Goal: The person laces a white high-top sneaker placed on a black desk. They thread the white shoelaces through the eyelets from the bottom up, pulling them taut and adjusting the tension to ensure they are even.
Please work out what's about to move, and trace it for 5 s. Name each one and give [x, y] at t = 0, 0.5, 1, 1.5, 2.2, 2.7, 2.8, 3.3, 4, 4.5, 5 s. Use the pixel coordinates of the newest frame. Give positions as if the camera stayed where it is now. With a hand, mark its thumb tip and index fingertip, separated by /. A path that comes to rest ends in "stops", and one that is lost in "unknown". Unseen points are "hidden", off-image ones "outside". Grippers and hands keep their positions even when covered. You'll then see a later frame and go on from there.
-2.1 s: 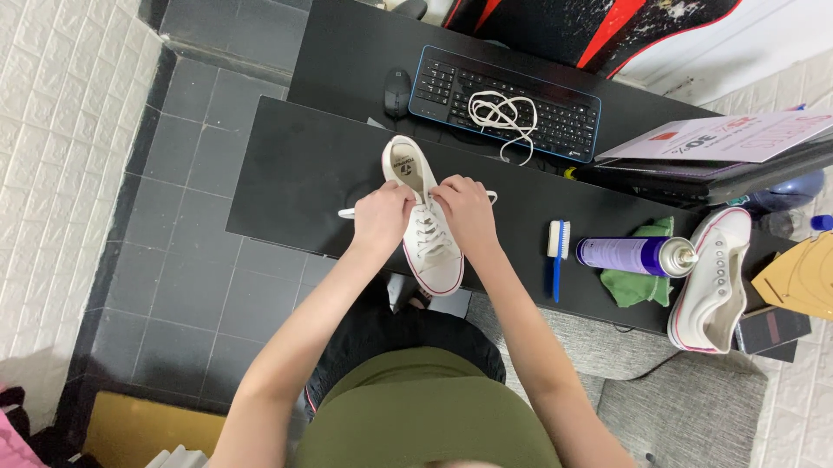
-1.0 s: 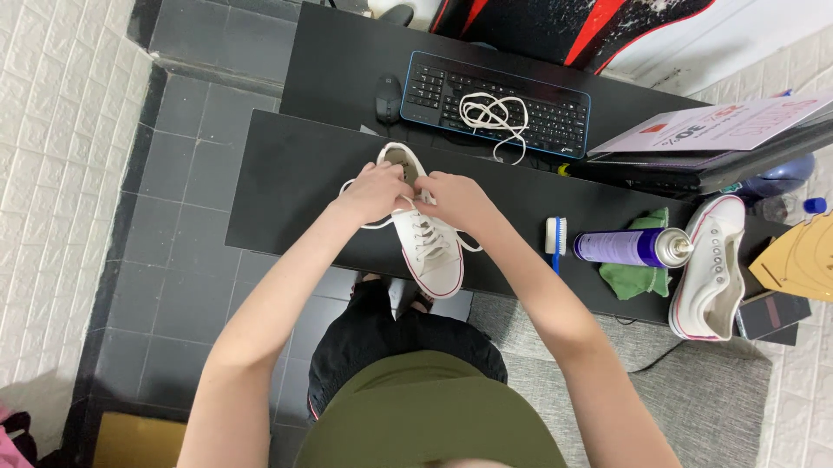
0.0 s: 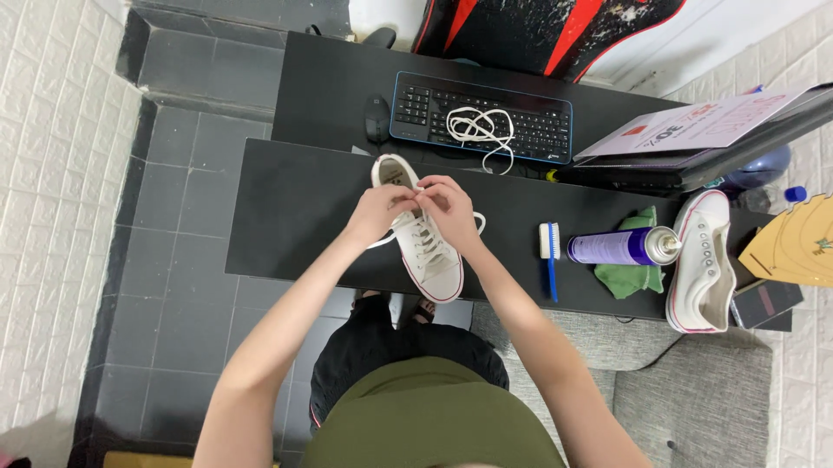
white laced sneaker with red trim: [419, 230] [414, 231] [414, 222] [411, 220] [403, 222] [407, 223] [409, 223] [415, 238] stops
white threaded shoelace: [418, 221] [414, 222] [423, 222] [404, 207] [387, 200] [395, 213] [399, 213] [404, 212] stops
left hand: [416, 203]/[418, 199] [414, 205]/[419, 198] [414, 202]/[417, 200] [348, 94]/[354, 106] [380, 173]/[378, 169] [407, 216]/[400, 213] [407, 220]/[402, 212] [406, 225]/[414, 222] [416, 232]/[411, 228] [406, 224]/[408, 224] [399, 223]/[400, 223]
right hand: [415, 198]/[417, 198] [412, 202]/[415, 197] [411, 279]/[455, 231] [412, 277]/[451, 235] [413, 278]/[447, 232] [415, 278]/[447, 233] [414, 280]/[448, 234] [422, 266]/[441, 240] [431, 213]/[410, 210] [433, 213]/[426, 217] [417, 231]/[419, 226]

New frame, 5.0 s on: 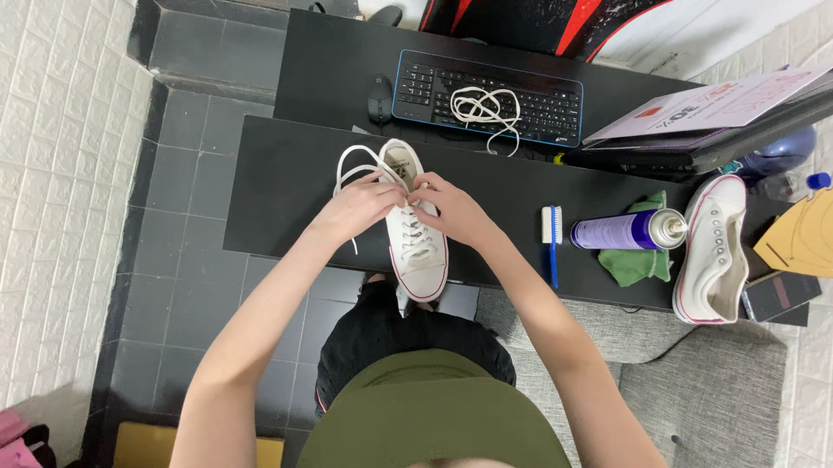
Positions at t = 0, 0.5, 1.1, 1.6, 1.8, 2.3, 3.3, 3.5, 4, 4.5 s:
left hand: [396, 203]/[397, 203] [395, 207]/[396, 207] [400, 209]/[406, 203] [404, 206]/[404, 206] [401, 206]/[402, 205] [400, 201]/[400, 195] [401, 207]/[401, 197] [410, 204]/[407, 193] stops
right hand: [413, 211]/[415, 205] [411, 204]/[404, 198] [407, 182]/[404, 185] [418, 203]/[416, 205] [423, 209]/[419, 207] [404, 204]/[412, 206] [407, 185]/[405, 191] [416, 174]/[415, 177] [411, 202]/[422, 193] [416, 189]/[420, 192]

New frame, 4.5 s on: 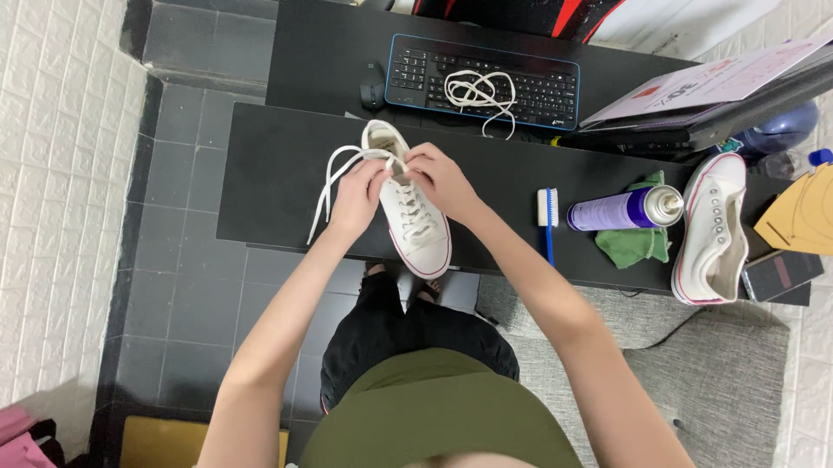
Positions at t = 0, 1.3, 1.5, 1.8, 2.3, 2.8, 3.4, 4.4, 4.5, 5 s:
white threaded shoelace: [397, 174] [399, 179] [399, 182] [403, 183] [413, 184] stops
left hand: [392, 171]/[393, 173] [409, 207]/[391, 206] [430, 242]/[415, 240] [420, 239]/[414, 240] [409, 239]/[407, 238] [402, 234]/[410, 233] [401, 225]/[400, 219] [410, 215]/[407, 206] [410, 217]/[409, 205] [401, 219]/[400, 215]
right hand: [405, 173]/[409, 175] [441, 231]/[442, 212] [439, 225]/[435, 217] [438, 225]/[439, 222] [437, 233]/[437, 231] [433, 228]/[432, 219] [442, 224]/[442, 221] [425, 222]/[430, 217] stops

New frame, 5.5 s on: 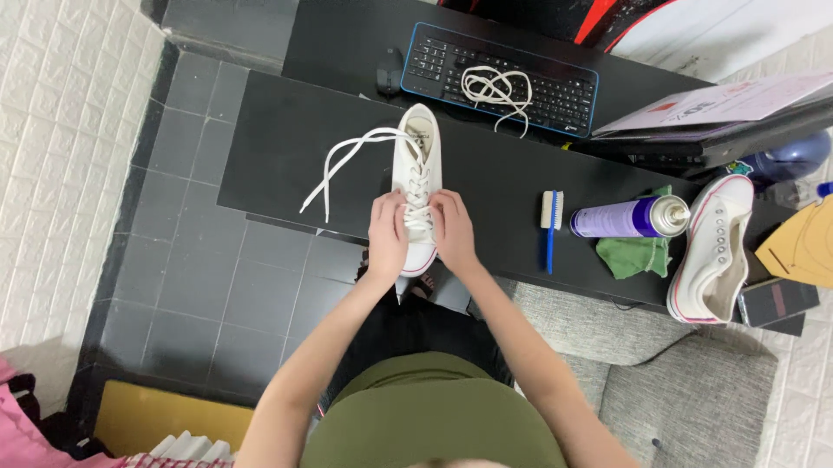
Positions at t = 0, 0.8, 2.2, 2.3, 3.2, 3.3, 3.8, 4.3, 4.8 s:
left hand: [401, 205]/[405, 201] [417, 199]/[421, 192] [418, 198]/[412, 197] [419, 199]/[413, 198] [417, 200]/[404, 193] [416, 187]/[410, 185] [422, 184]/[419, 179] [419, 183]/[416, 172] [417, 186]/[418, 180]
right hand: [434, 205]/[432, 206] [438, 202]/[431, 196] [435, 195]/[434, 195] [434, 197]/[434, 196] [436, 197]/[441, 201] [435, 191]/[436, 192] [431, 184]/[432, 183] [431, 183]/[438, 185] [435, 189]/[438, 187]

